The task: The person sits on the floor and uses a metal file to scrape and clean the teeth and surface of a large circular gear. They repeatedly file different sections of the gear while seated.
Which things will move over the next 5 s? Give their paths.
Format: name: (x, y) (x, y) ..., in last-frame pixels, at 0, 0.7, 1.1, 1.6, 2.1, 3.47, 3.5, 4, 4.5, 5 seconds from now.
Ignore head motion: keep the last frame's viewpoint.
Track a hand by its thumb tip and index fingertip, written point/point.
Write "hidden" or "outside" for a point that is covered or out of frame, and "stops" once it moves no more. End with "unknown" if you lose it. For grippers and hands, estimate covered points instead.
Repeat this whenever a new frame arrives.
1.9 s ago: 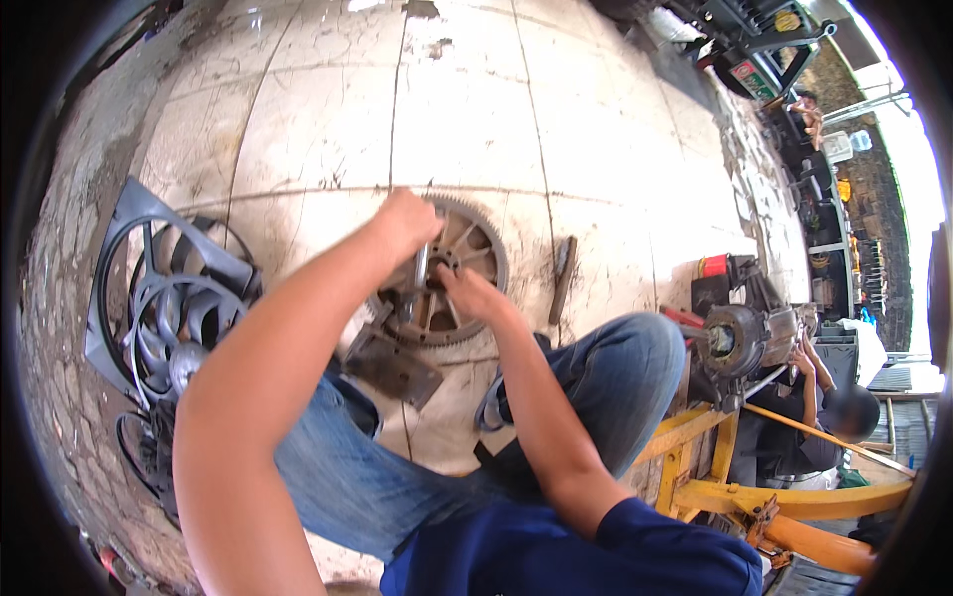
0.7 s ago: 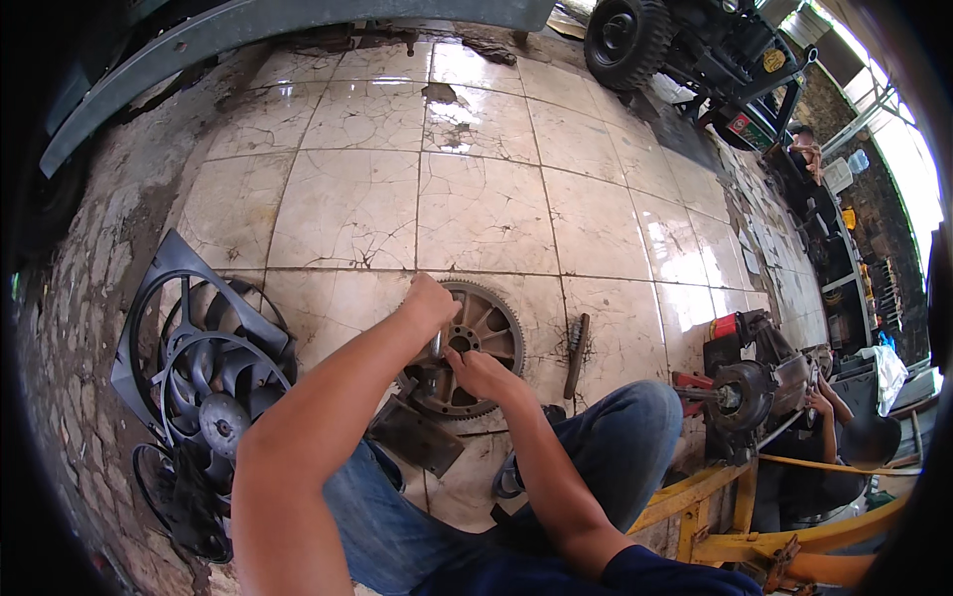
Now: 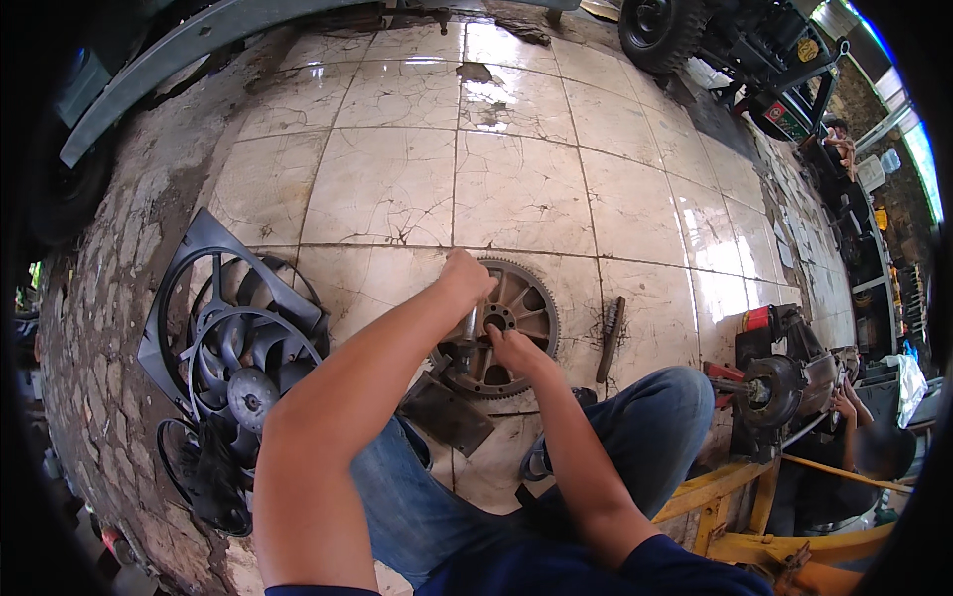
left hand: (474, 290)/(478, 286) (467, 289)/(466, 288) (470, 287)/(468, 287) (462, 293)/(465, 289) (464, 294)/(470, 291) (464, 294)/(467, 291) (463, 293)/(465, 290) (471, 291)/(481, 287) (459, 323)/(483, 288) (472, 332)/(489, 291)

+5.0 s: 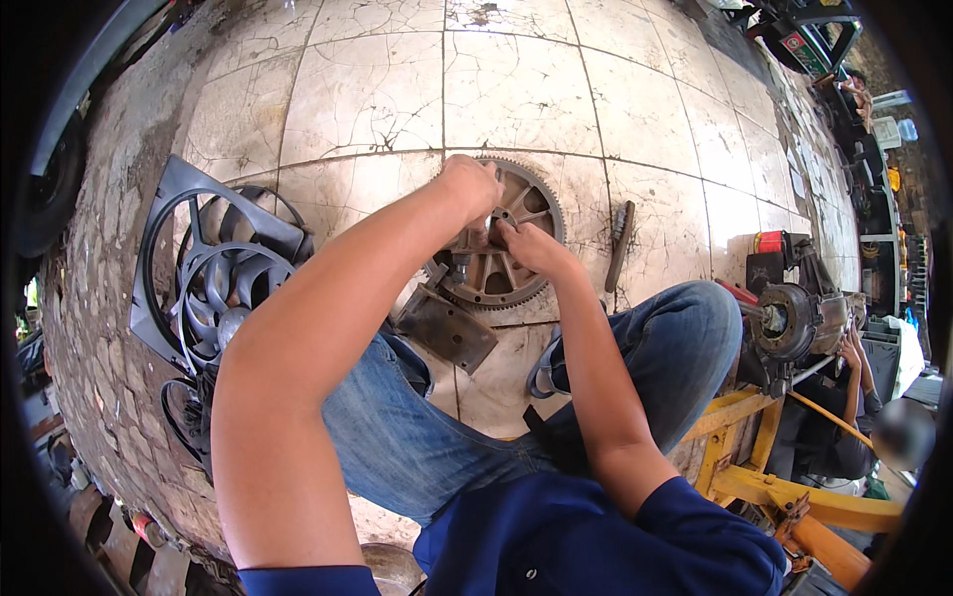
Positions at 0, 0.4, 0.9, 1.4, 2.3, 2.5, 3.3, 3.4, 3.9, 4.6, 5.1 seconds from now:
shiny metal rod tool (file): (485, 221) (480, 215) (466, 216) (464, 214) (470, 214) (460, 217) (469, 215) (466, 217) (466, 217) (470, 215) (476, 218)
left hand: (472, 235)/(490, 189) (464, 234)/(486, 188) (455, 250)/(477, 179) (451, 249)/(476, 181) (452, 248)/(474, 181) (441, 243)/(466, 181) (454, 241)/(477, 180) (454, 246)/(474, 184) (447, 248)/(480, 174) (453, 244)/(486, 174) (465, 248)/(492, 179)
right hand: (498, 223)/(505, 242) (498, 221)/(498, 232) (496, 229)/(499, 249) (489, 225)/(500, 249) (492, 223)/(499, 238) (493, 226)/(484, 223) (501, 225)/(499, 223) (500, 228)/(499, 231) (487, 224)/(492, 232) (479, 218)/(494, 235) (492, 218)/(509, 243)

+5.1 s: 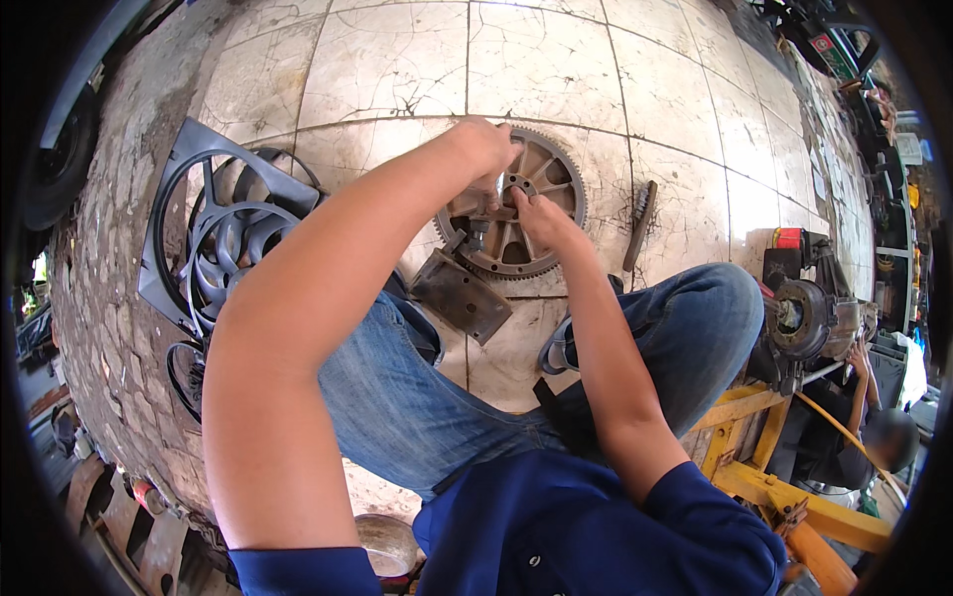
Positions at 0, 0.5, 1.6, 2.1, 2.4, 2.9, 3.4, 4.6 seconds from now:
shiny metal rod tool (file): (499, 183) (510, 189) (485, 181) (483, 176) (481, 180) (484, 179) (477, 180) (495, 183)
left hand: (486, 212)/(517, 145) (497, 215)/(522, 149) (466, 202)/(490, 141) (469, 204)/(491, 145) (463, 205)/(490, 145) (467, 208)/(486, 149) (463, 201)/(487, 149) (466, 204)/(517, 147)
right hand: (515, 185)/(531, 213) (522, 192)/(531, 214) (515, 191)/(516, 204) (514, 190)/(516, 213) (512, 194)/(504, 189) (503, 185)/(517, 204) (510, 193)/(510, 200) (509, 183)/(522, 212)

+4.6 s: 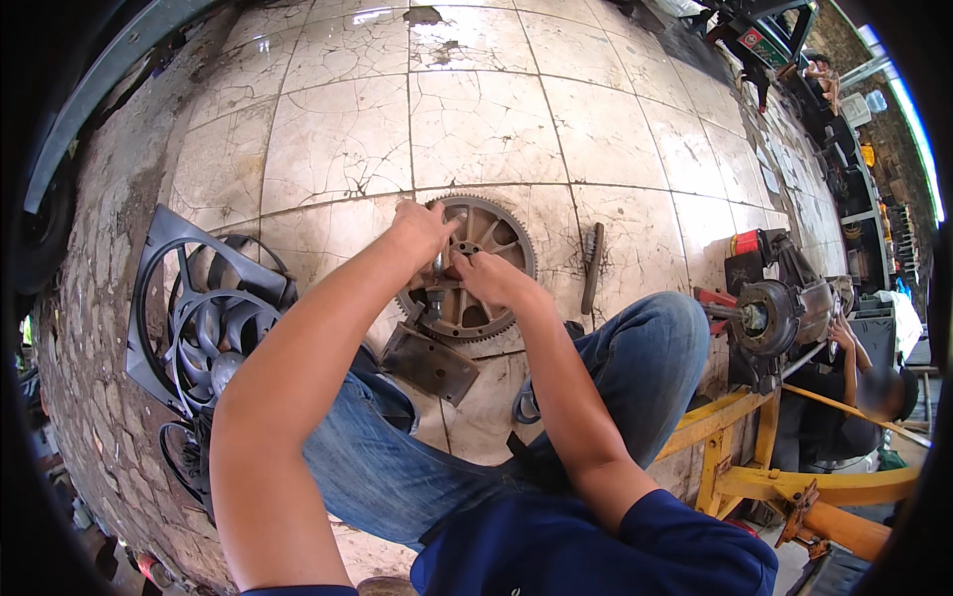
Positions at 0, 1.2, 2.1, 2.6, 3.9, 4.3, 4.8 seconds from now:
right hand: (451, 256)/(469, 279) (452, 258)/(460, 275) (441, 258)/(456, 277) (458, 258)/(465, 264) (462, 262)/(458, 259) (455, 267)/(455, 263) (461, 260)/(467, 266)

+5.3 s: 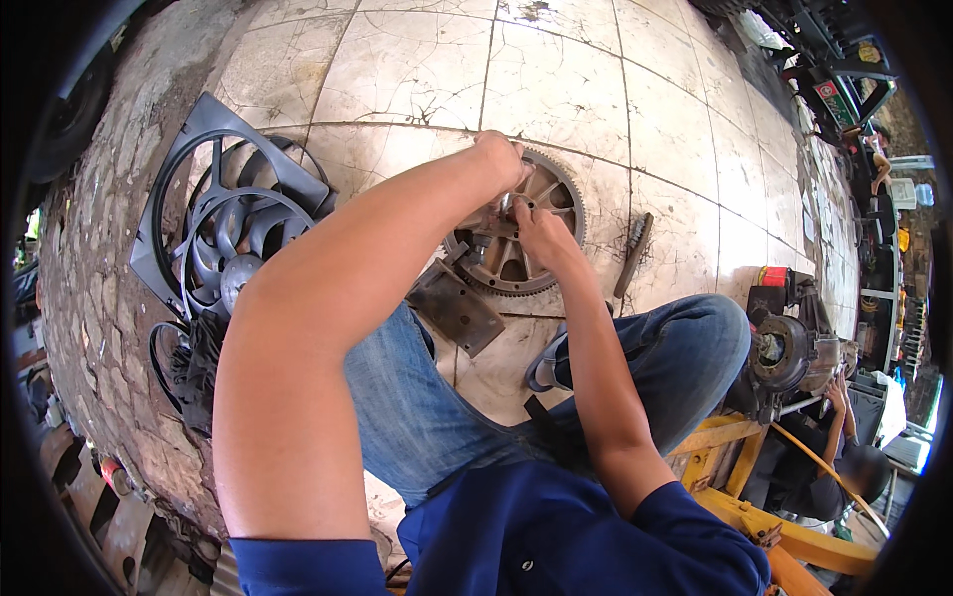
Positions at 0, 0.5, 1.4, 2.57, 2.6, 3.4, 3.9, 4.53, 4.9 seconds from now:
left hand: (482, 206)/(530, 167) (482, 214)/(532, 169) (495, 215)/(541, 169) (493, 225)/(538, 175) (491, 221)/(537, 175) (491, 215)/(538, 168) (486, 203)/(540, 168) (492, 211)/(542, 166) (497, 219)/(537, 179)

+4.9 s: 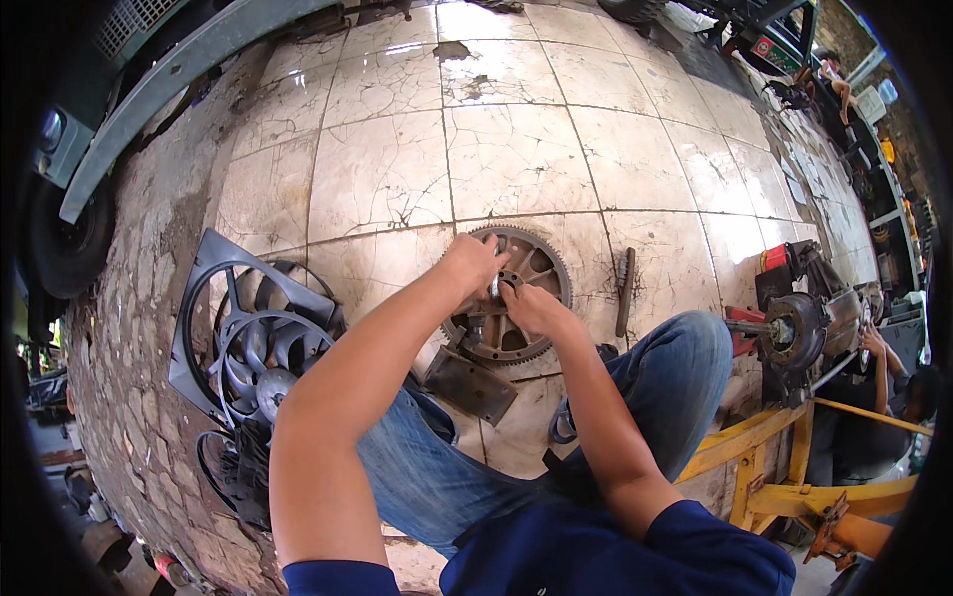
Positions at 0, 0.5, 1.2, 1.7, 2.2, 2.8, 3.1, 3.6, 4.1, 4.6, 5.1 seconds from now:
shiny metal rod tool (file): (494, 280) (486, 279) (465, 274) (476, 277) (452, 277) (459, 275) (463, 273) stops
left hand: (479, 303)/(506, 257) (469, 303)/(492, 261) (471, 240)/(454, 236) (474, 238)/(469, 245) (449, 241)/(446, 242) (455, 236)/(456, 254) (457, 237)/(457, 253) (460, 240)/(460, 256) (461, 236)/(461, 251) (471, 236)/(469, 249) (469, 231)/(462, 256)
right hand: (498, 288)/(508, 296) (497, 287)/(504, 308) (483, 288)/(486, 309) (493, 287)/(498, 303) (473, 293)/(483, 317) (483, 284)/(495, 313) (479, 290)/(494, 316) (481, 288)/(497, 317) (487, 288)/(500, 313) (494, 288)/(505, 314) (478, 298)/(496, 319)

